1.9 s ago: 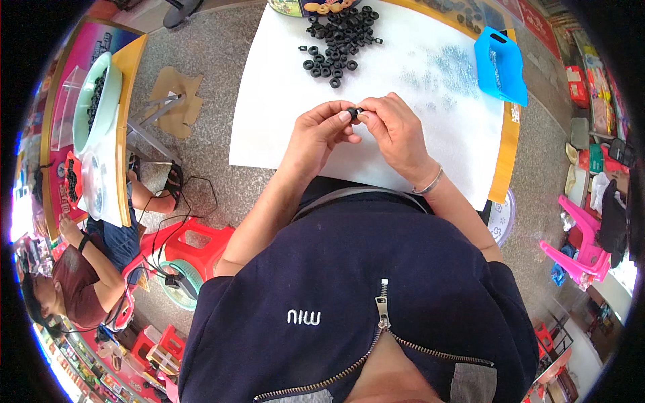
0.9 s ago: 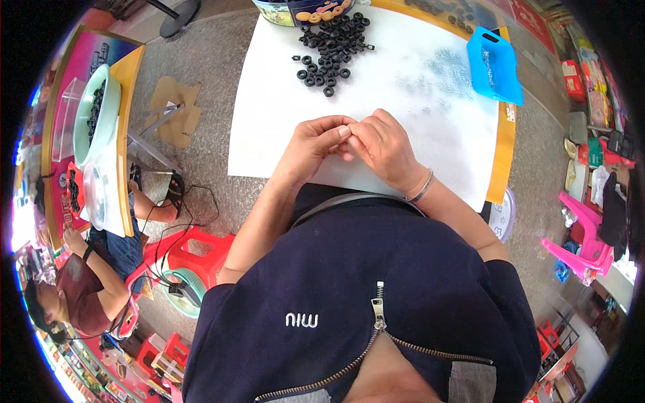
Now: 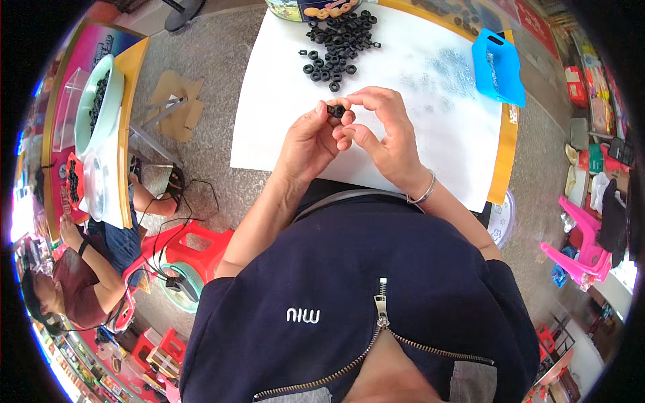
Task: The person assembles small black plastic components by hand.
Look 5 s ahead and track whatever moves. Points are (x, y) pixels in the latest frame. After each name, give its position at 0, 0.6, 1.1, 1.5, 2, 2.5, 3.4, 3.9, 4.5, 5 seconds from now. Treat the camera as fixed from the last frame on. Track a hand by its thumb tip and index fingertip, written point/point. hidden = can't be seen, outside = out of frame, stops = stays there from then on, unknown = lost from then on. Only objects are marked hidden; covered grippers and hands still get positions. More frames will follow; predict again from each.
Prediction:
black plastic ring: (336, 111) (348, 121) (346, 113) (337, 104) (335, 103) (335, 102) (342, 105) (343, 112) hidden hidden
small black plastic insert: hidden hidden (367, 100) (361, 102) (363, 98) (360, 107) (347, 106) (346, 111) hidden hidden
left hand: (315, 100)/(348, 103) (338, 111)/(354, 113) (335, 110)/(351, 106) (327, 103)/(339, 99) (326, 102)/(336, 97) (322, 101)/(338, 95) (332, 103)/(344, 97) (337, 106)/(346, 102) (350, 114)/(357, 105) (345, 115)/(358, 113)
right hand: (352, 128)/(352, 98) (358, 122)/(348, 112) (368, 109)/(365, 101) (366, 107)/(367, 105) (374, 104)/(371, 91) (366, 110)/(363, 104) (356, 107)/(349, 99) (359, 112)/(348, 103) (358, 120)/(349, 110) (354, 120)/(349, 107)

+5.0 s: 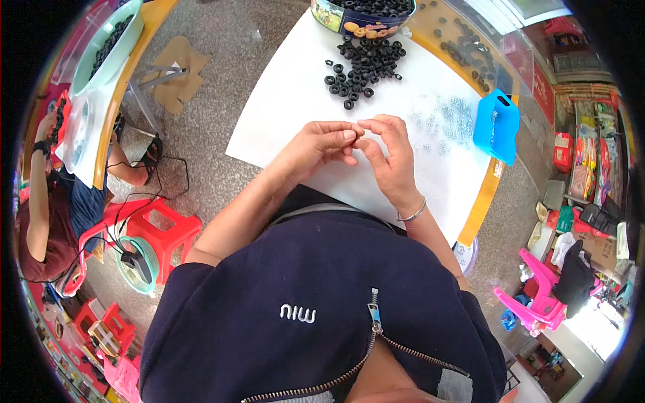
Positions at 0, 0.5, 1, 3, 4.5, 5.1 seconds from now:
black plastic ring: hidden hidden (362, 138) (485, 174) hidden hidden
left hand: (354, 134)/(365, 135) (361, 139)/(371, 150) (354, 133)/(368, 136) (271, 85)/(272, 75) (274, 80)/(253, 78) (279, 84)/(259, 84)
right hand: (362, 142)/(361, 128) (359, 143)/(356, 133) (363, 143)/(359, 130) (481, 180)/(480, 171) (485, 188)/(486, 187) (509, 43)/(510, 32)

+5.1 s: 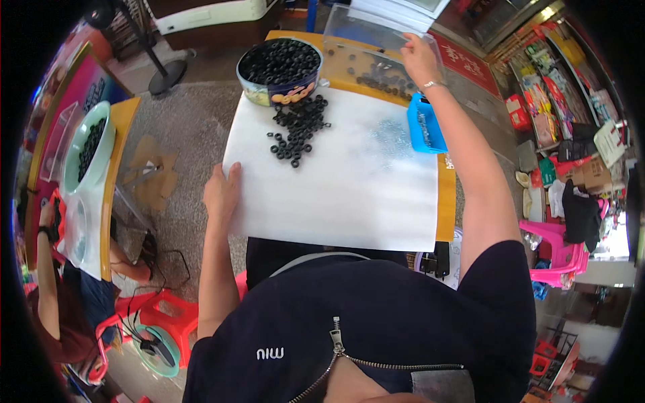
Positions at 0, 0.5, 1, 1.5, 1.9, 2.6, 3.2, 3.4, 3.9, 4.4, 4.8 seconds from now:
black plastic ring: (280, 155) (280, 155) (280, 154) (290, 158) (293, 157) (305, 172) (323, 181) (327, 185) (324, 184) (323, 183) (327, 191)
left hand: (236, 164)/(222, 168) (239, 168)/(220, 160) (283, 160)/(278, 147) (286, 167)/(284, 151) (291, 163)/(290, 153) (292, 170)/(307, 166) (315, 183)/(324, 176) (319, 186)/(327, 180) (318, 185)/(327, 181) (319, 184)/(327, 179) (324, 190)/(332, 186)
right hand: (405, 47)/(402, 36) (343, 177)/(338, 174) (331, 189)/(328, 187) (330, 191)/(327, 188) (329, 191)/(327, 188) (334, 189)/(329, 186) (378, 196)/(375, 185) (365, 195)/(362, 179) (364, 181)/(363, 171) (355, 176)/(353, 173) (333, 187)/(337, 184)

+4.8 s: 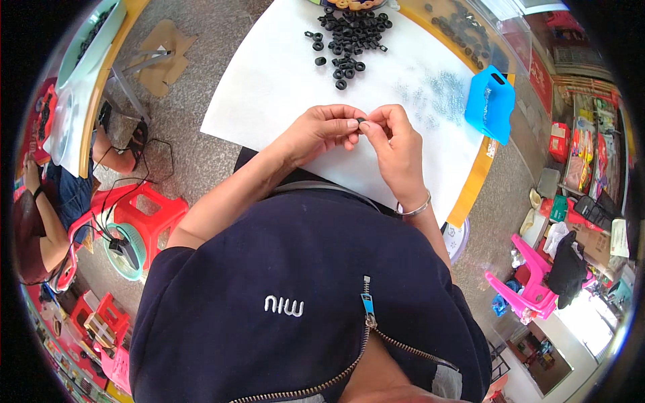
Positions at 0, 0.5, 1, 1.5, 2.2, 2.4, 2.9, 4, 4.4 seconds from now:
black plastic ring: (360, 123) (341, 101) (341, 101) (346, 99) (345, 103) (345, 104) (347, 111) hidden hidden
small black plastic insert: (382, 47) (382, 47) (389, 52) (353, 98) (352, 103) (352, 104) hidden hidden hidden
left hand: (355, 120)/(366, 119) (334, 101)/(352, 98) (333, 98)/(349, 93) (336, 97)/(350, 91) (340, 99)/(350, 98) (339, 99)/(349, 99) (345, 109)/(352, 108) (344, 114)/(351, 114) (345, 128)/(353, 133)
right hand: (368, 122)/(374, 120) (386, 77)/(384, 80) (387, 56)/(390, 52) (360, 101)/(356, 93) (359, 106)/(352, 95) (358, 108)/(352, 96) (360, 121)/(356, 107) (354, 126)/(356, 115) (348, 137)/(353, 133)

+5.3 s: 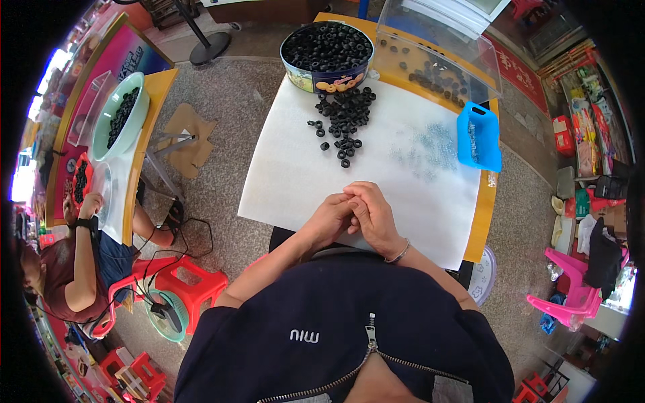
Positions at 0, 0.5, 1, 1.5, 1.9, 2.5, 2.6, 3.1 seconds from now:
black plastic ring: hidden (358, 189) (356, 192) (357, 185) (454, 46) hidden hidden hidden
black plastic ring: (358, 143) (358, 143) (358, 143) (358, 143) (358, 143) (358, 142) (359, 143) (352, 182)
left hand: (359, 197)/(364, 207) (355, 186)/(366, 190) (349, 187)/(359, 184) (351, 183)/(358, 179) (350, 183)/(359, 182) (352, 183)/(362, 182) (351, 184)/(362, 182) (343, 177)/(356, 179)
right hand: (355, 200)/(348, 192) (359, 199)/(357, 184) (364, 195)/(360, 181) (366, 186)/(364, 180) (458, 53)/(458, 48) (362, 148)/(361, 137) (362, 149)/(361, 139) (358, 188)/(353, 176)

